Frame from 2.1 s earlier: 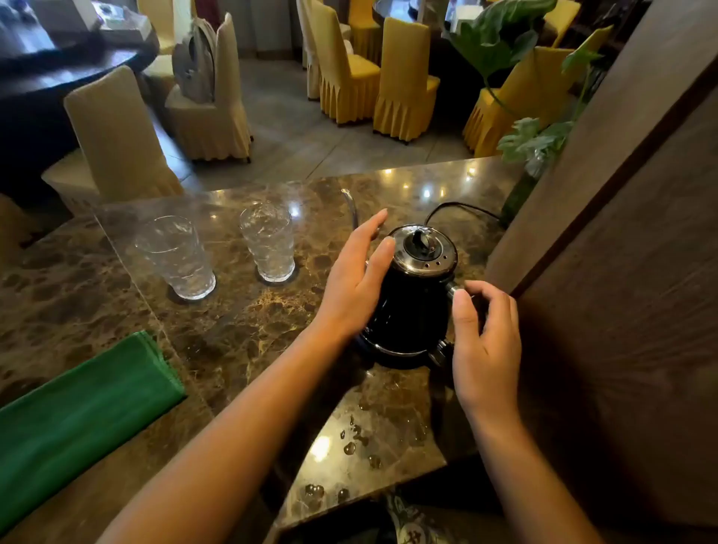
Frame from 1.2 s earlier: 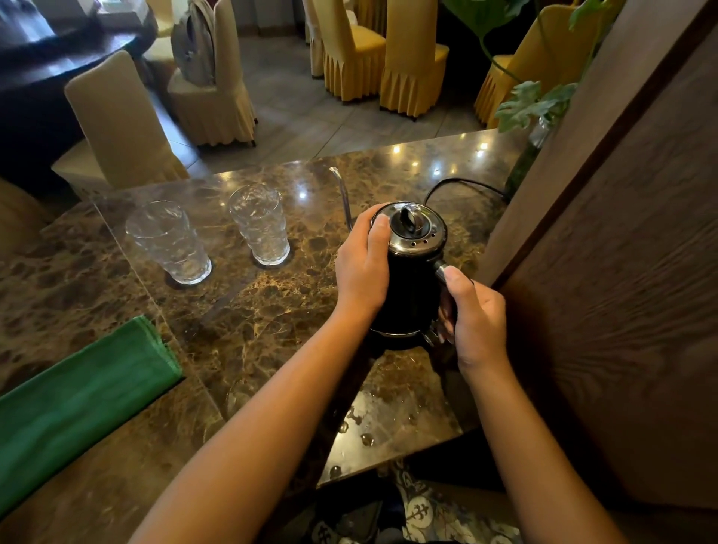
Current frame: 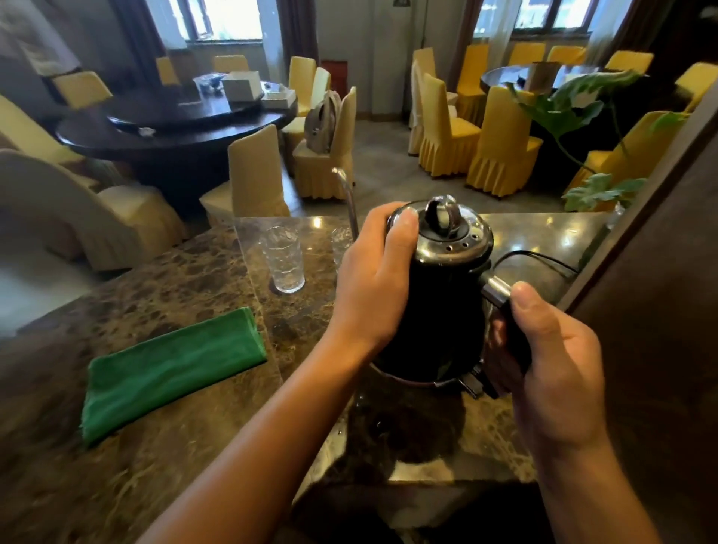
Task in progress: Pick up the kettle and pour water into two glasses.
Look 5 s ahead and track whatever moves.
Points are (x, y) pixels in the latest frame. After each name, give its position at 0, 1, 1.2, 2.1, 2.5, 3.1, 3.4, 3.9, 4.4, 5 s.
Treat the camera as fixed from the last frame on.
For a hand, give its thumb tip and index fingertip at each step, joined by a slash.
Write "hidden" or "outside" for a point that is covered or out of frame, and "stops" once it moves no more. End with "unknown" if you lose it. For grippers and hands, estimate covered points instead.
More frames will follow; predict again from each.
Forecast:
black gooseneck kettle: (432, 294) (392, 283) (392, 287) (400, 312) (393, 363) (295, 484) (269, 534) outside outside outside
clear textured glass: (284, 259) (284, 259) (284, 259) (298, 285) (288, 336) (230, 419) (216, 432) (218, 427) stops
left hand: (405, 211)/(417, 208) (276, 256)/(245, 236) (306, 254)/(261, 227) (317, 279)/(285, 259) (308, 332)/(266, 302) (253, 420)/(212, 376) (241, 435)/(201, 388) (241, 436)/(202, 384) (240, 440)/(204, 384) (243, 440)/(208, 382)
right hand: (526, 286)/(503, 352) (472, 264)/(458, 316) (462, 266)/(456, 316) (474, 281)/(460, 335) (460, 317)/(460, 373) (385, 419)/(391, 481) (359, 490)/(382, 504) (366, 503)/outside (346, 518)/outside (307, 527)/outside

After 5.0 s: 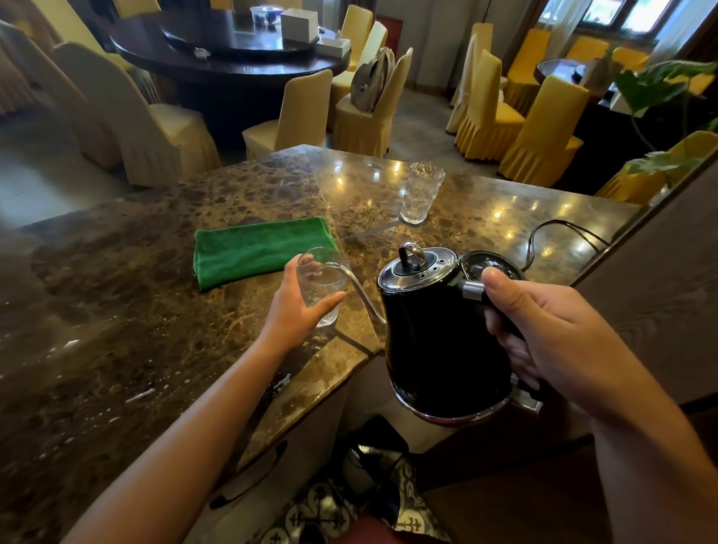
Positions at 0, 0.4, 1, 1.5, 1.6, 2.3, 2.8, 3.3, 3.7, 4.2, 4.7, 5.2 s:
black gooseneck kettle: (442, 337) (442, 330) (443, 333) (427, 357) (427, 358) (436, 357) (482, 315) (530, 301) (551, 288) (553, 249) (551, 256) (565, 286)
clear textured glass: (322, 287) (322, 287) (322, 287) (321, 287) (321, 287) (328, 278) (312, 263) stops
clear textured glass: (420, 193) (420, 193) (420, 193) (420, 193) (420, 193) (420, 193) (420, 193) (420, 193) (420, 193) (424, 191) (417, 197) (396, 250)
left hand: (345, 296)/(311, 256) (344, 294)/(311, 256) (344, 294)/(310, 255) (344, 292)/(309, 255) (344, 292)/(310, 255) (356, 284)/(314, 249) (339, 266)/(297, 240) (386, 290)/(351, 274) (438, 227)/(405, 187) (447, 195)/(403, 175) (436, 202)/(412, 184) (420, 256)/(392, 232)
right hand: (490, 270)/(493, 333) (487, 262)/(492, 325) (487, 269)/(494, 329) (490, 332)/(494, 385) (490, 336)/(493, 390) (507, 339)/(500, 395) (551, 294)/(547, 347) (598, 278)/(578, 327) (623, 270)/(592, 317) (627, 235)/(589, 283) (622, 240)/(587, 286) (649, 264)/(607, 311)

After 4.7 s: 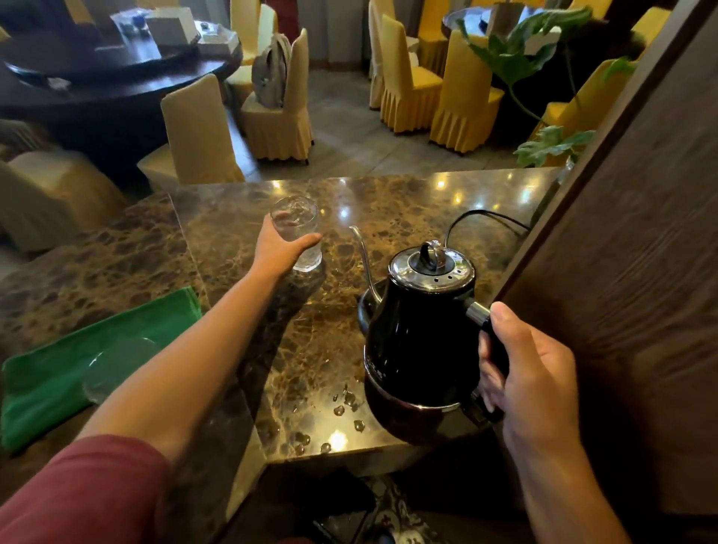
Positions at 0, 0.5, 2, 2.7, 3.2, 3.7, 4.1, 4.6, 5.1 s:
black gooseneck kettle: (424, 332) (435, 397) (397, 520) (421, 519) (405, 508) (409, 522) (405, 505) (408, 499) (404, 497)
clear textured glass: (298, 233) (268, 324) (267, 360) stops
left hand: (320, 237)/(291, 218) (296, 328)/(257, 302) (293, 372)/(251, 341) stops
right hand: (501, 306)/(479, 359) (530, 364)/(502, 410) (519, 508)/(514, 522) (514, 443)/(512, 501) (469, 422)/(480, 463) (435, 418)/(464, 443) (417, 390)/(463, 426) (455, 413)/(484, 424) (491, 416)/(507, 483)

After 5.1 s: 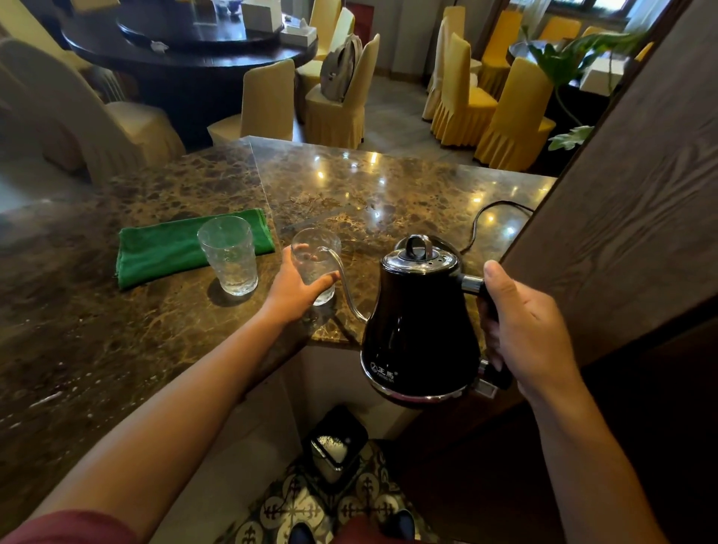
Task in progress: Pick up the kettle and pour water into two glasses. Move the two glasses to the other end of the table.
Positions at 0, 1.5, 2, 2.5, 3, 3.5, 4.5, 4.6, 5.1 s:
black gooseneck kettle: (420, 323) (447, 243) (444, 226) (440, 224) (441, 231) (441, 231) (447, 230) stops
left hand: (337, 277)/(309, 251) (336, 274)/(305, 250) (337, 276)/(307, 249) (337, 276)/(307, 251) (335, 276)/(299, 248) (337, 275)/(301, 249) (235, 268)/(169, 223) (239, 259)/(174, 216) (250, 253)/(223, 224)
right hand: (491, 265)/(492, 323) (501, 227)/(490, 263) (485, 207)/(478, 233) (474, 206)/(471, 230) (476, 223)/(465, 240) (475, 224)/(470, 230) (300, 278)/(351, 235) (294, 272)/(346, 230) (285, 267)/(329, 232)

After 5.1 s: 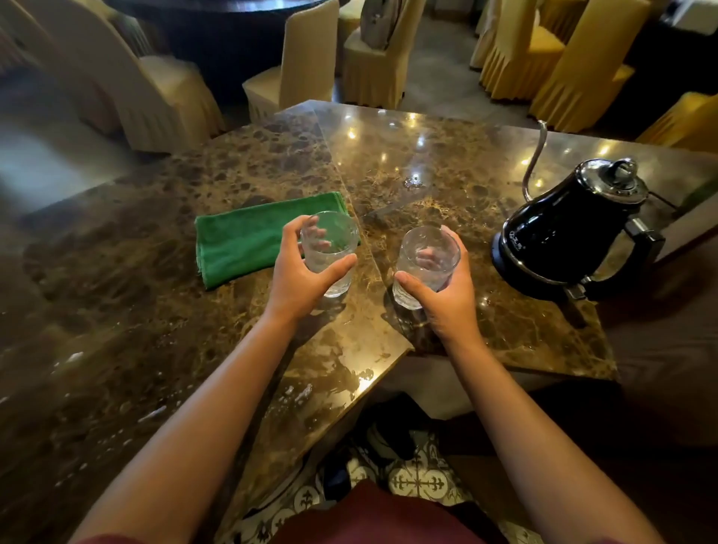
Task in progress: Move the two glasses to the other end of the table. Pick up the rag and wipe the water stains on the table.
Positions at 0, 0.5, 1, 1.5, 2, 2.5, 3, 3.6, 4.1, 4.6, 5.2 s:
clear textured glass: (331, 254) (346, 257) (394, 225) (380, 134) (389, 126) (385, 130) stops
clear textured glass: (424, 267) (458, 268) (506, 218) (478, 144) (456, 143) (446, 146) stops
left hand: (355, 260)/(317, 222) (373, 260)/(329, 219) (423, 220)/(374, 175) (403, 119)/(365, 96) (410, 114)/(374, 97) (406, 124)/(371, 105) (405, 129)/(371, 107) (370, 135)/(331, 107) (278, 207)/(250, 179) (189, 243)/(141, 223) (230, 240)/(195, 218)
right hand: (394, 275)/(438, 231) (434, 274)/(466, 229) (486, 217)/(518, 172) (457, 130)/(497, 106) (434, 129)/(473, 115) (424, 134)/(462, 122) (426, 139)/(457, 129) (439, 139)/(484, 112) (409, 194)/(429, 153) (354, 204)/(378, 165) (318, 223)/(331, 193)

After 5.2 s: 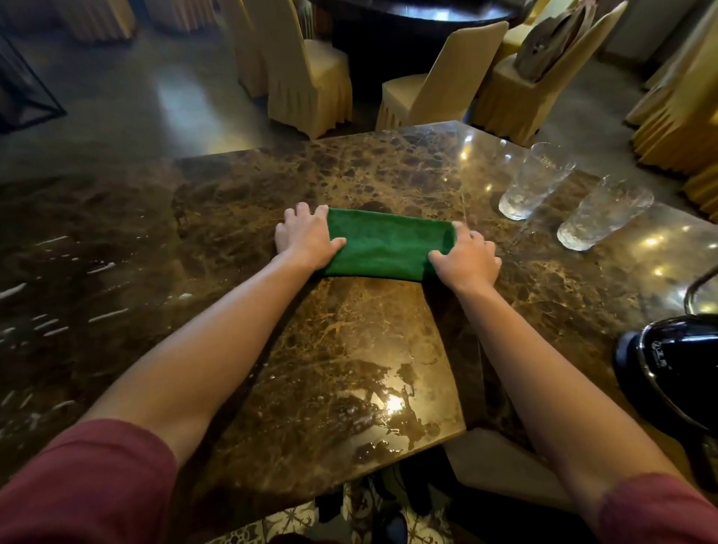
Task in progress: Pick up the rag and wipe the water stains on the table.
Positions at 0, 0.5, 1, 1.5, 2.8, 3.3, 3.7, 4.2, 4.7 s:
green rag: (384, 245) (380, 245) (380, 253) (427, 307) outside outside outside outside (241, 427)
left hand: (344, 237)/(320, 206) (343, 235)/(327, 221) (339, 221)/(323, 219) (342, 252)/(329, 245) outside outside outside outside (155, 413)/(132, 395)
right hand: (432, 250)/(455, 224) (426, 252)/(443, 245) (448, 263)/(461, 255) (500, 301)/(492, 306) outside outside outside outside/(207, 526) (296, 352)/(271, 366)

